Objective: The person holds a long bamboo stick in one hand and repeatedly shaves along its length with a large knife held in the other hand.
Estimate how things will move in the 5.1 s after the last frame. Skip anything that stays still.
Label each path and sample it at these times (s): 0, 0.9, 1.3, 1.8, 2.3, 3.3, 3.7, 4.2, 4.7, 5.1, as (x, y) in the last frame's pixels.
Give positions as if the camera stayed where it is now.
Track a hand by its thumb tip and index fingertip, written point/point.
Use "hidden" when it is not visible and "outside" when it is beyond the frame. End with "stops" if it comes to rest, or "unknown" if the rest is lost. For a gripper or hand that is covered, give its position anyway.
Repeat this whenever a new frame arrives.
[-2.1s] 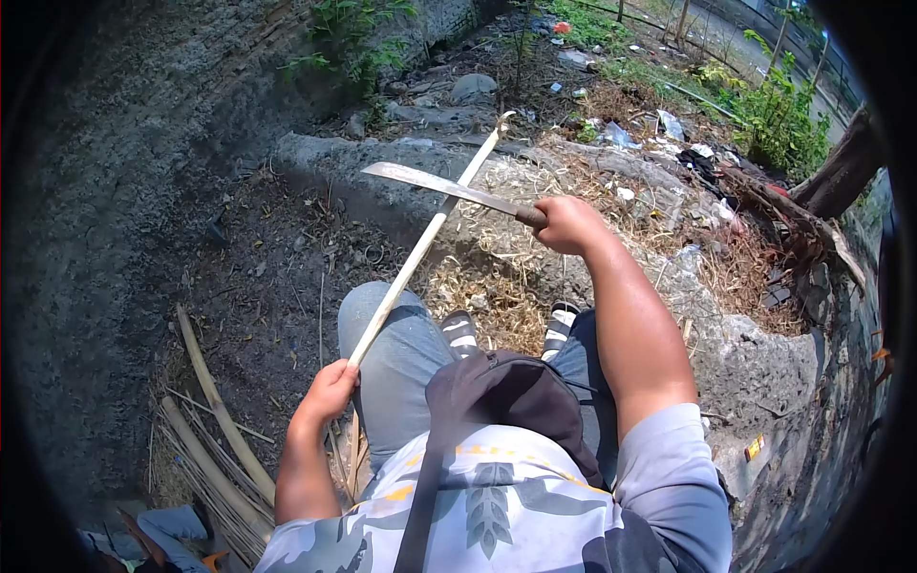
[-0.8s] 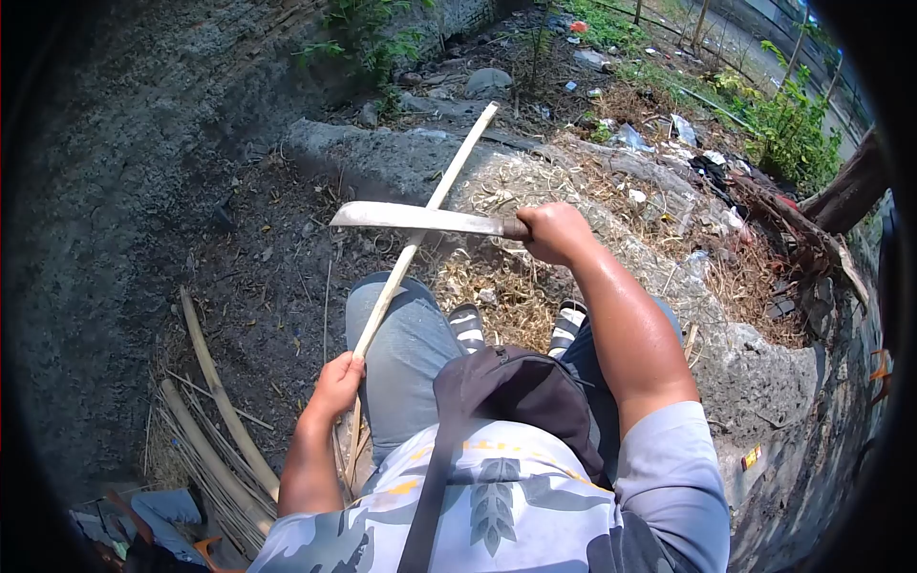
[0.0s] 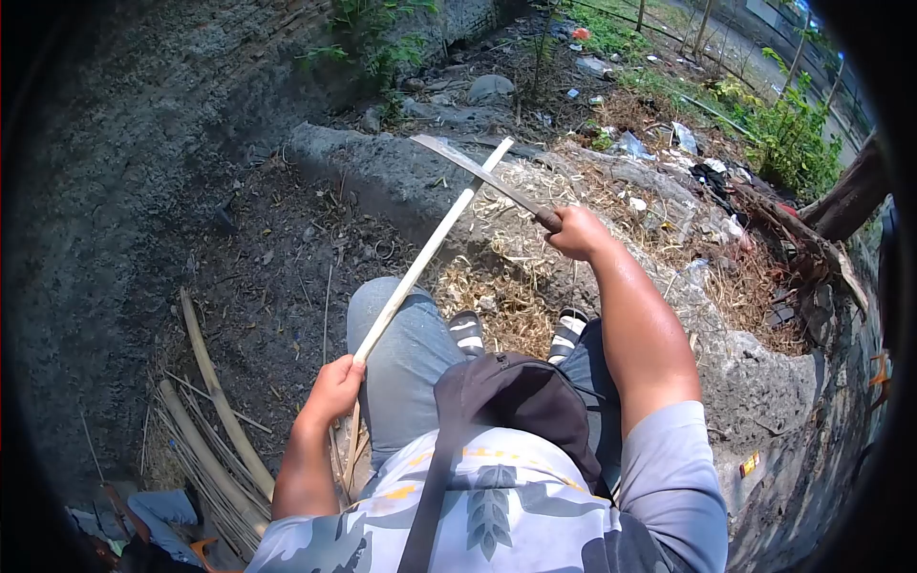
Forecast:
machete with wooden handle: (490, 179) (422, 244) (432, 232) (420, 235) (428, 220) (461, 194) (455, 194) (421, 262) (477, 181) (476, 181)
right hand: (548, 236)/(551, 226) (520, 266)/(515, 256) (527, 264)/(524, 251) (518, 268)/(514, 258) (523, 258)/(517, 249) (542, 240)/(541, 232) (535, 245)/(531, 237) (515, 265)/(514, 257) (555, 234)/(553, 225) (552, 230)/(554, 222)

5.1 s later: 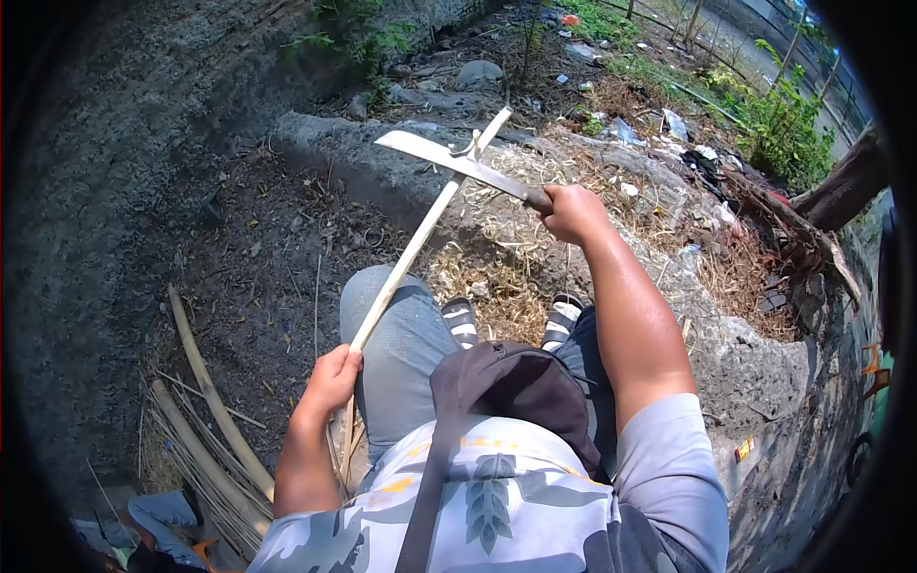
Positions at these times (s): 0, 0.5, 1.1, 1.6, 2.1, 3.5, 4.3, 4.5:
long pale bamboo stick: (415, 244) (416, 238) (410, 223) (428, 209) (425, 210) (440, 204) (434, 225) (432, 215)
machete with wooden handle: (468, 166) (522, 147) (529, 73) (399, 213) (391, 216) (403, 232) (466, 143) (416, 198)
left hand: (358, 352)/(358, 365) (358, 351)/(358, 367) (354, 351)/(357, 366) (369, 324)/(368, 337) (373, 315)/(372, 329) (387, 316)/(386, 330) (377, 338)/(376, 348) (378, 330)/(378, 343)
right hand: (547, 215)/(549, 207) (552, 210)/(566, 204) (549, 167)/(566, 167) (514, 230)/(517, 218) (506, 233)/(508, 221) (519, 237)/(518, 224) (550, 209)/(547, 199) (526, 238)/(524, 221)

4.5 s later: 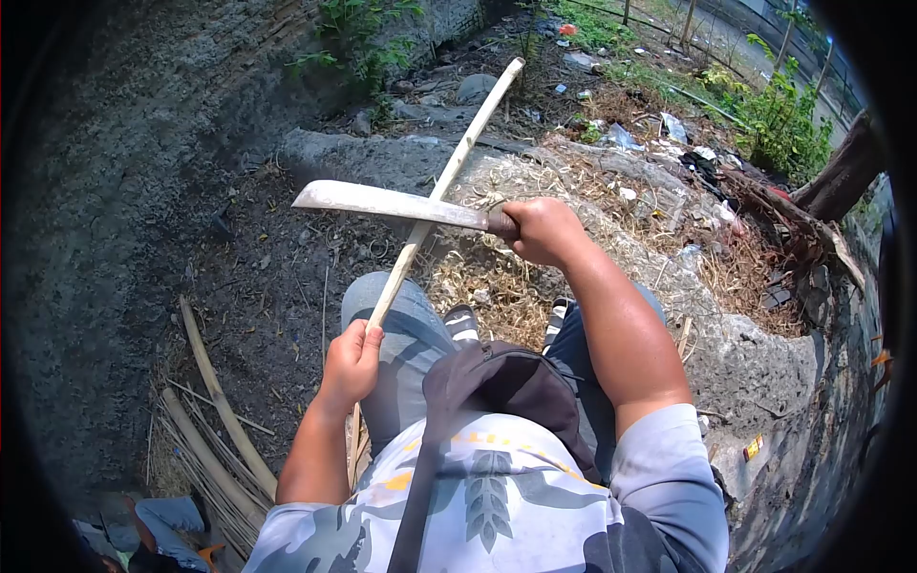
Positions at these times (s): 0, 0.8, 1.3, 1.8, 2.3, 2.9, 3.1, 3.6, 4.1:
long pale bamboo stick: (426, 221) (426, 236) (429, 234) (429, 237) (424, 231) (413, 239) (414, 236) (402, 236) (397, 248)
machete with wooden handle: (411, 206) (463, 153) (430, 197) (413, 230) (425, 194) (426, 202) (409, 260) (425, 193) (497, 123)
left hand: (377, 329)/(378, 341) (365, 346)/(363, 356) (362, 351)/(360, 358) (364, 350)/(361, 356) (360, 349)/(357, 356) (352, 355)/(350, 358) (351, 351)/(349, 354) (342, 361)/(343, 367) (331, 372)/(331, 378)
right hand: (516, 240)/(513, 224) (537, 209)/(541, 200) (532, 225)/(535, 214) (515, 238)/(520, 227) (522, 236)/(523, 225) (526, 236)/(528, 225) (509, 255)/(512, 246) (518, 234)/(521, 221) (539, 195)/(555, 194)

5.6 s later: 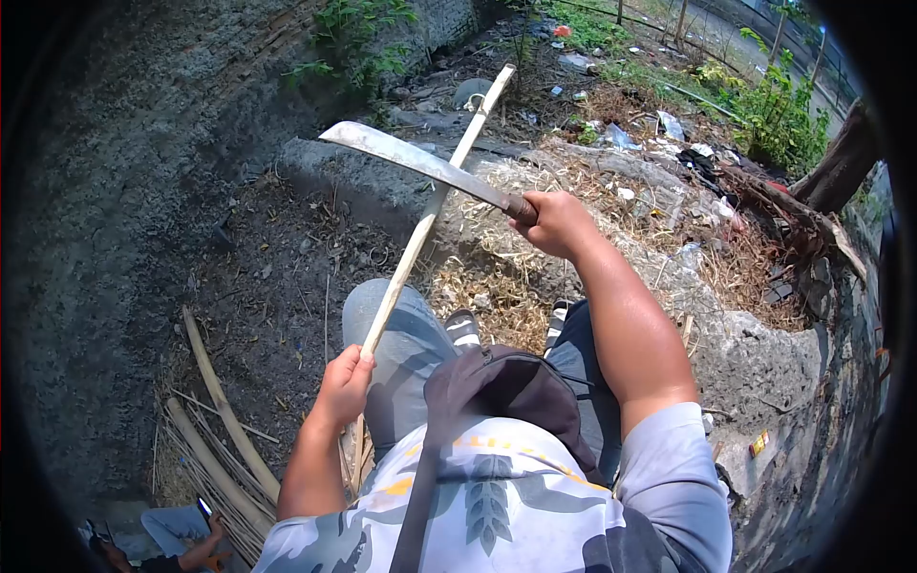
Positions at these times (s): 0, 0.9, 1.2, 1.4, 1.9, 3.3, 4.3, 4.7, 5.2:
long pale bamboo stick: (421, 231) (424, 235) (418, 248) (417, 245) (425, 254) (437, 261) (417, 287) (408, 284) (407, 293)
machete with wooden handle: (436, 168) (410, 255) (484, 131) (467, 149) (467, 155) (487, 141) (486, 169) (476, 168) (431, 241)
left hand: (369, 357)/(372, 370) (361, 362)/(364, 377) (346, 377)/(349, 390) (348, 374)/(349, 386) (350, 379)/(348, 391) (360, 374)/(360, 386) (352, 384)/(351, 392) (344, 385)/(342, 393) (344, 374)/(338, 378)
right hand: (515, 223)/(526, 213) (516, 245)/(518, 235) (545, 200)/(554, 195) (534, 210)/(544, 199) (535, 214)/(545, 206) (565, 201)/(565, 192) (551, 225)/(558, 215) (543, 219)/(552, 213) (524, 244)/(525, 234)

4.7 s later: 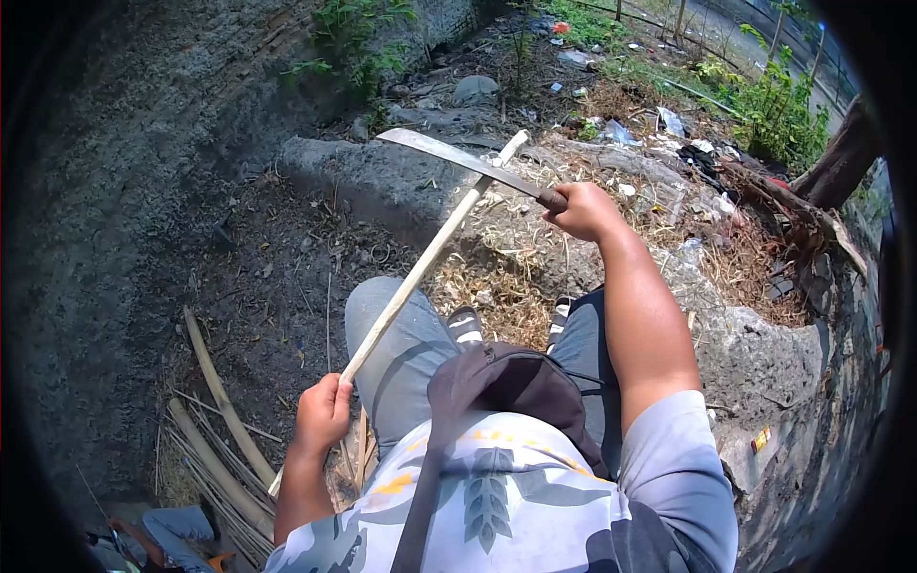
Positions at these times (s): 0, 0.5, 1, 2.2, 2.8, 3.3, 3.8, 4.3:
long pale bamboo stick: (411, 281) (410, 291) (406, 285) (413, 269) (402, 258) (398, 268) (388, 281) (383, 272)
machete with wooden handle: (479, 165) (434, 238) (500, 170) (437, 212) (417, 246) (464, 165) (418, 234) (412, 222)
left hand: (348, 383)/(346, 392) (348, 372)/(342, 376) (342, 375)/(336, 382) (340, 372)/(337, 378) (342, 360)/(340, 367) (337, 366)/(338, 371) (332, 374)/(335, 378) (325, 370)/(329, 375)
right hand: (546, 215)/(554, 209) (527, 240)/(528, 230) (553, 228)/(564, 218) (538, 228)/(542, 214) (519, 253)/(523, 240) (531, 222)/(543, 211) (510, 252)/(521, 238) (508, 248)/(525, 232)

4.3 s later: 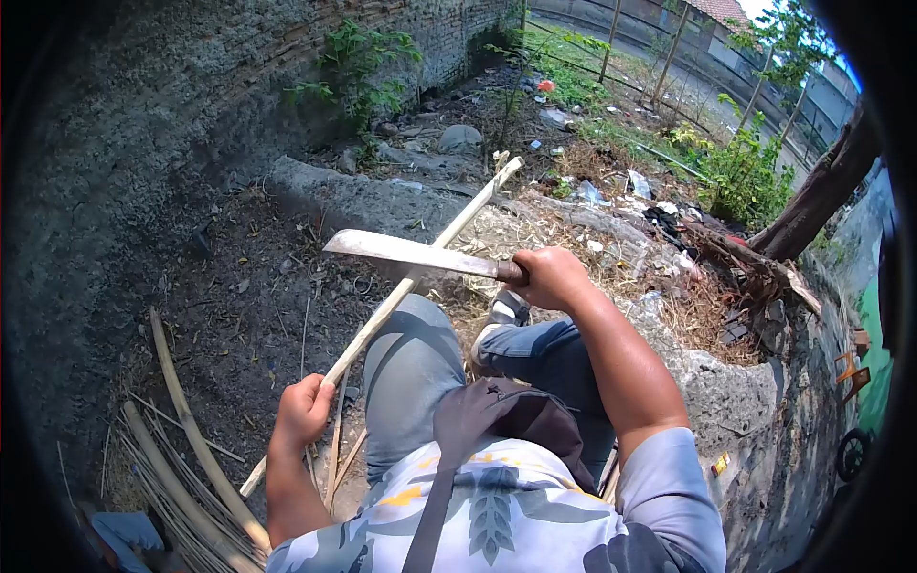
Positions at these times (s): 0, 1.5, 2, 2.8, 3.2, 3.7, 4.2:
long pale bamboo stick: (394, 298) (405, 272) (437, 255) (424, 288) (437, 292) (430, 306) (421, 329)
machete with wooden handle: (428, 255) (424, 218) (431, 260) (502, 191) (459, 247) (484, 211) (529, 188)
left hand: (329, 385)/(331, 391) (353, 380)/(356, 389) (381, 364)/(385, 378) (366, 399)/(367, 409) (362, 393)/(364, 409) (367, 402)/(364, 415) (357, 412)/(350, 420)
right hand: (510, 286)/(525, 274) (531, 234)/(536, 228) (527, 269)/(531, 260) (555, 255)/(558, 247) (552, 262)/(554, 257) (552, 263)/(555, 254) (563, 251)/(570, 245)

